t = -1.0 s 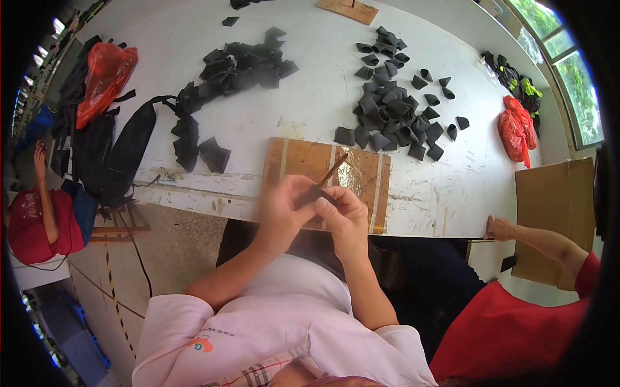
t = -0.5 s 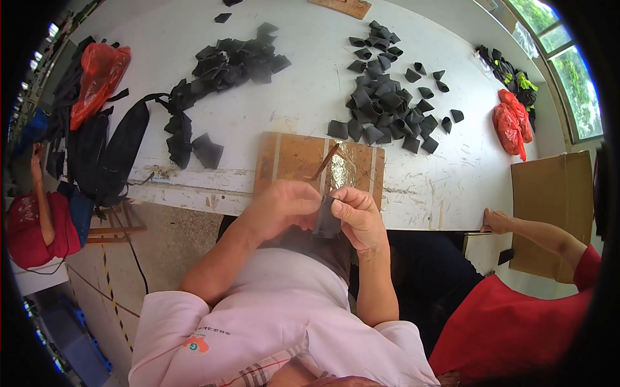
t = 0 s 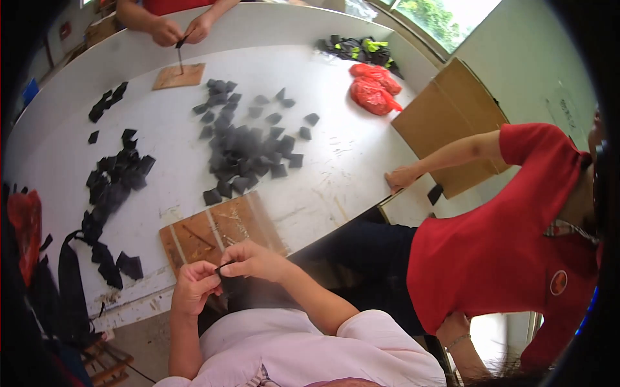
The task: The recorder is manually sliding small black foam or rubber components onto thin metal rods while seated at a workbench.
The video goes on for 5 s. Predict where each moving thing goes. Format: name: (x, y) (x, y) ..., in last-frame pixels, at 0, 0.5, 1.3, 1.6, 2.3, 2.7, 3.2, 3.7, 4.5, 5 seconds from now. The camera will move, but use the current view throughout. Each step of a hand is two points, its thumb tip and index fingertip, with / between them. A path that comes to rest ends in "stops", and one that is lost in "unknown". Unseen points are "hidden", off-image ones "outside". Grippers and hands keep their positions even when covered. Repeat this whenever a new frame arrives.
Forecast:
small black fabric piece: (221, 270) (217, 257) (213, 256) (222, 258) (192, 225) (195, 228) (196, 223) (191, 228) (187, 223) (203, 223)
left hand: (217, 277)/(217, 275) (217, 262)/(214, 265) (204, 258)/(200, 254) (215, 269)/(213, 254) (177, 227)/(181, 216) (178, 230)/(182, 223) (195, 231)/(189, 211) (171, 231)/(173, 229) (183, 231)/(182, 218) (207, 233)/(197, 223)
right hand: (221, 272)/(224, 273) (218, 265)/(220, 255) (218, 261)/(222, 256) (228, 259)/(226, 259) (192, 206)/(197, 219) (196, 210)/(199, 223) (200, 235)/(202, 218) (199, 231)/(196, 224) (201, 232)/(198, 223) (210, 229)/(212, 224)

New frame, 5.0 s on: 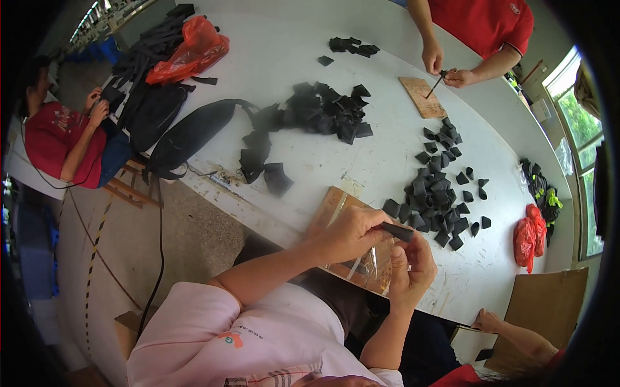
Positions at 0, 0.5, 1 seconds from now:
small black fabric piece: (278, 179) (277, 173) (340, 237)
left hand: (390, 239)/(391, 226) (283, 180)/(274, 173) (333, 228)/(333, 224)
right hand: (399, 241)/(403, 239) (431, 244)/(421, 241) (330, 252)/(341, 239)

